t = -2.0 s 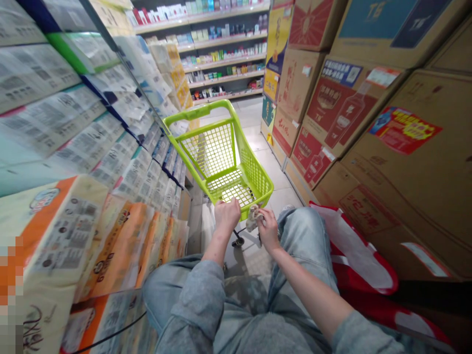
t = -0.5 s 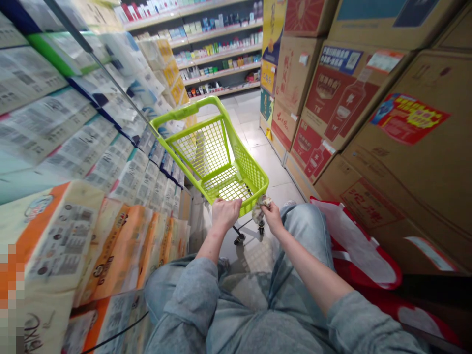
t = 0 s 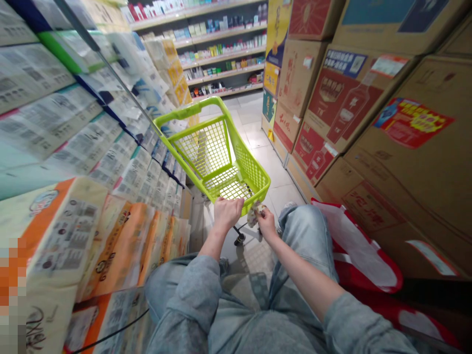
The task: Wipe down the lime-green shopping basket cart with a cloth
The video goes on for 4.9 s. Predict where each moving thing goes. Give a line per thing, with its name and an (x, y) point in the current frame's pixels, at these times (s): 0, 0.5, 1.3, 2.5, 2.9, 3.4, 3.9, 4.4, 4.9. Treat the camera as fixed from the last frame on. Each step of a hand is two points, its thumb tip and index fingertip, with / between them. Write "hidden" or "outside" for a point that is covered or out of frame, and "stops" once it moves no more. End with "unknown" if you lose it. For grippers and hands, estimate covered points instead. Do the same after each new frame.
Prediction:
small grey cloth: (254, 214) (252, 216) (249, 217) (268, 202) (257, 212) (253, 191) (263, 187) (250, 200) (264, 184)
right hand: (256, 211)/(256, 213) (254, 213)/(255, 217) (252, 216)/(248, 214) (272, 202)/(266, 194) (263, 208)/(258, 202) (253, 185)/(256, 193) (262, 179)/(265, 191) (251, 202)/(247, 201) (269, 181)/(267, 186)

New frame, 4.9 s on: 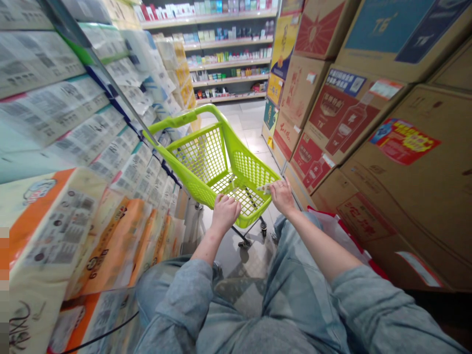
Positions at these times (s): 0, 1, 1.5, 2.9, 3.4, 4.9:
lime-green shopping cart: (219, 169) (217, 171) (210, 174) (210, 173) (210, 173) (201, 176)
small grey cloth: (265, 189) (263, 198) (261, 196) (277, 185) (274, 197) (258, 215)
left hand: (240, 204)/(238, 211) (252, 205)/(247, 204) (248, 201)/(242, 200) (249, 201)/(244, 201) (252, 195)/(246, 197) (239, 192)/(235, 195)
right hand: (271, 187)/(268, 190) (267, 194)/(265, 199) (264, 199)/(259, 190) (276, 182)/(275, 185) (273, 192)/(273, 196) (259, 211)/(259, 211)

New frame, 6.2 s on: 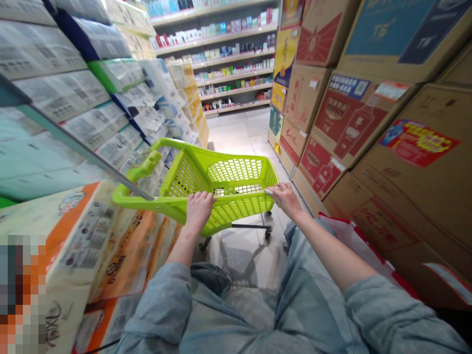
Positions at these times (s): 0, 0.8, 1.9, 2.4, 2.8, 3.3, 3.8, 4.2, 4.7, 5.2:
lime-green shopping cart: (209, 185) (213, 186) (217, 185) stops
small grey cloth: (269, 192) (260, 195) (248, 198) (280, 200) (278, 202) (274, 211) (272, 210) (271, 208) (265, 202) (263, 206)
left hand: (215, 199)/(212, 200) (226, 199)/(223, 201) (232, 198)/(230, 200) (231, 197)/(230, 200) stops
right hand: (269, 193)/(267, 189) (259, 192)/(254, 186) (249, 200)/(243, 197) (283, 194)/(281, 190) (280, 195)/(277, 192) (277, 206)/(272, 203) (273, 204)/(270, 200) (271, 200)/(272, 199) (270, 192)/(269, 191) (266, 200)/(265, 197)

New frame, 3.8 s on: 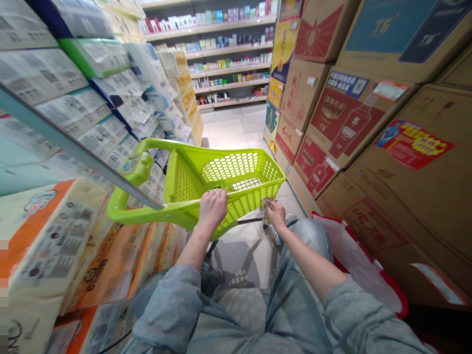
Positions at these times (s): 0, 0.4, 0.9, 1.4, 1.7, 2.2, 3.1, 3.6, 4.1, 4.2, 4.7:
small grey cloth: (266, 209) (265, 207) (259, 202) (257, 206) (256, 204) (259, 182) (240, 188) (281, 179) (260, 188) (246, 190) (255, 193)
left hand: (225, 197)/(225, 199) (226, 196)/(225, 199) (225, 196)/(226, 199) (225, 196)/(227, 198) (225, 196)/(226, 198) (213, 196)/(210, 195) (205, 196)/(199, 203) (210, 195)/(203, 201) (212, 194)/(206, 200) stops
right hand: (267, 203)/(264, 199) (265, 200)/(266, 199) (264, 192)/(263, 190) (260, 199)/(259, 197) (257, 195)/(255, 193) (260, 185)/(254, 182) (241, 191)/(235, 188) (279, 175)/(276, 174) (260, 184)/(258, 184) (245, 189)/(243, 189) (256, 187)/(252, 186)

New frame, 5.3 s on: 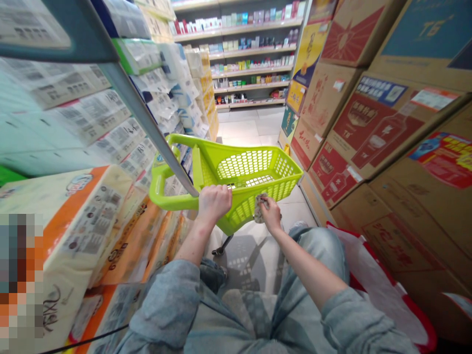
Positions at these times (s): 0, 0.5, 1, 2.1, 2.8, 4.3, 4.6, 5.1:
small grey cloth: (260, 208) (251, 210) (254, 211) (275, 194) (253, 182) (252, 177) (244, 184) (236, 197)
left hand: (231, 189)/(225, 196) (232, 190)/(226, 195) (232, 190)/(226, 195) (233, 189)/(227, 195) (193, 197)/(190, 189) (218, 189)/(208, 190) (218, 187)/(204, 192) (217, 186)/(203, 192)
right hand: (262, 202)/(260, 199) (253, 206)/(251, 202) (254, 207)/(249, 204) (279, 189)/(277, 185) (255, 178)/(253, 184) (258, 185)/(249, 171) (249, 195)/(243, 179) (242, 196)/(237, 192)

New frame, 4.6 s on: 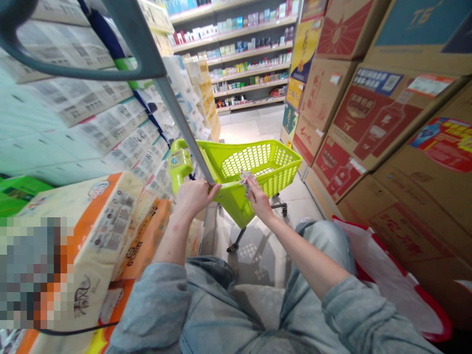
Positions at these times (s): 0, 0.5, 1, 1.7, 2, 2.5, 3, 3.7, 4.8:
lime-green shopping cart: (240, 174) (239, 175) (238, 173) (240, 172) (240, 170) (242, 173) (241, 176) (237, 180) (235, 188)
small grey cloth: (246, 182) (239, 195) (241, 197) (246, 207) (246, 204) (260, 241) (234, 186) (244, 182) (230, 195)
left hand: (221, 185)/(208, 191) (220, 185)/(207, 191) (222, 185)/(211, 190) (225, 184)/(211, 189) (226, 182)/(212, 189) (228, 185)/(213, 192) (229, 186)/(218, 194) (233, 189)/(225, 196) (210, 199)/(213, 214)
right hand: (251, 192)/(245, 177) (245, 193)/(239, 190) (241, 206)/(235, 196) (248, 213)/(243, 207) (247, 207)/(244, 206) (261, 235)/(260, 238) (240, 182)/(236, 182) (249, 178)/(247, 185) (241, 189)/(242, 199)

